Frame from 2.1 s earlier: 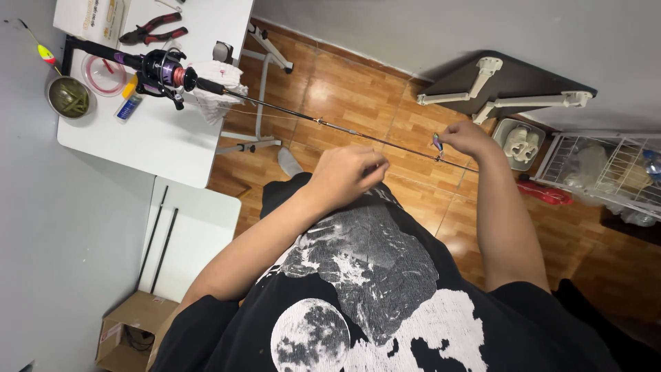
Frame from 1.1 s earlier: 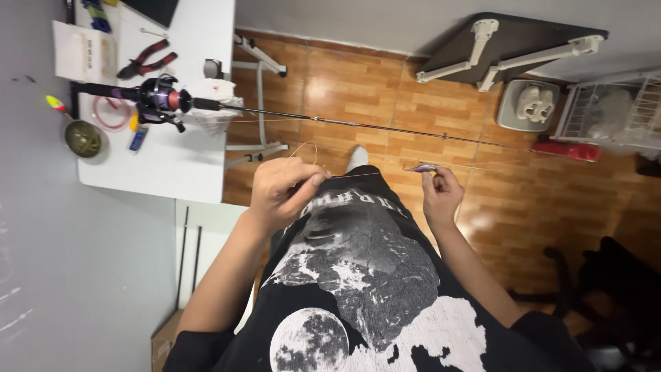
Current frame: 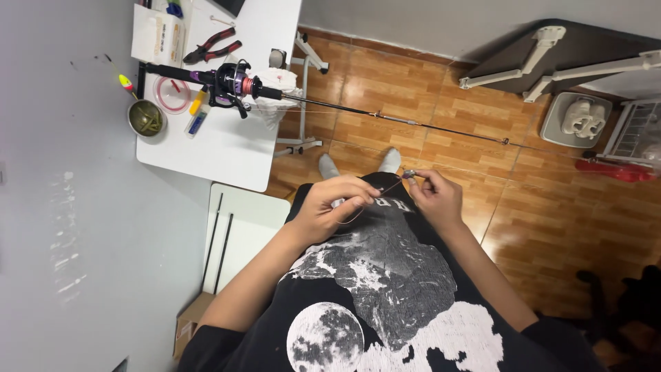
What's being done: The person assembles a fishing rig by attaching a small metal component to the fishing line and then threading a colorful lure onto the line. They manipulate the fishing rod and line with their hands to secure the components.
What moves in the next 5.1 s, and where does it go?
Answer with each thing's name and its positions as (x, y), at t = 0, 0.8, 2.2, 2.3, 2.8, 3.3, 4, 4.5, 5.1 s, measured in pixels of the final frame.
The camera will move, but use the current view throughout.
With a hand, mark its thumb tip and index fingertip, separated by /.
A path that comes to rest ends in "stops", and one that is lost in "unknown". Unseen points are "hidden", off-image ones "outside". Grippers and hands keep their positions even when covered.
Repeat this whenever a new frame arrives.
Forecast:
small metallic fishing lure: (409, 174) hidden hidden hidden hidden hidden (599, 180) (515, 159) (512, 182)
thin fishing line: (378, 193) (377, 178) (391, 173) (390, 176) (383, 181) (380, 182) (406, 185) (417, 169) (416, 190)
left hand: (362, 201)/(369, 201) (360, 170)/(364, 175) (402, 162)/(402, 166) (409, 164)/(410, 168) (418, 171)/(418, 175) (421, 170)/(421, 175) (441, 172)/(443, 175) (426, 166)/(428, 169) (436, 188)/(437, 189)
right hand: (409, 180)/(416, 174) (481, 167)/(488, 161) outside outside (624, 182)/(648, 178) (631, 167)/(638, 167) (602, 180)/(599, 180) (514, 160)/(517, 157) (508, 181)/(508, 179)

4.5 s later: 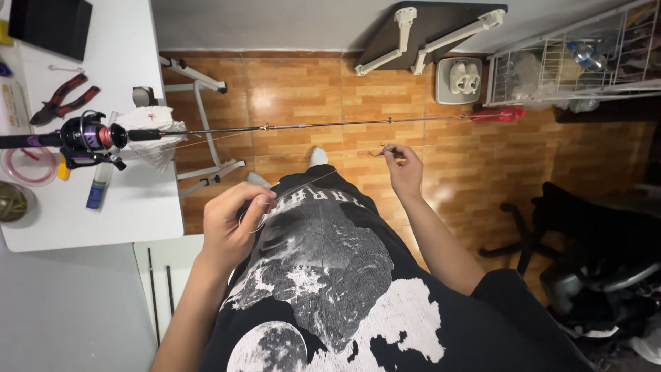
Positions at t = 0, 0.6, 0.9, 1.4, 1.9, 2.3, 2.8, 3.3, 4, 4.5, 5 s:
small metallic fishing lure: (388, 150) (400, 167) (400, 153) (428, 138) (451, 136) (481, 157) (506, 154) (489, 140) (476, 109) (481, 141) (483, 121)
thin fishing line: (289, 189) (304, 205) (312, 209) (321, 204) (323, 207) (321, 208) (320, 206) (347, 198) (346, 197) (348, 200) (330, 208)
left hand: (266, 196)/(271, 198) (290, 213)/(293, 211) (299, 215)/(302, 213) (310, 211)/(313, 209) (325, 210)/(326, 209) (322, 209)/(323, 206) (325, 207)/(325, 204) (332, 205)/(332, 201) (333, 206)/(333, 201) (334, 208)/(334, 204) (339, 211)/(339, 206)
right hand: (387, 151)/(389, 147) (396, 168)/(396, 165) (403, 169)/(406, 158) (493, 122)/(487, 117) (509, 125)/(503, 126) (510, 126)/(508, 132) (511, 131)/(504, 136) (512, 127)/(508, 126) (512, 120)/(517, 112) (510, 125)/(509, 129) (502, 134)/(510, 143)

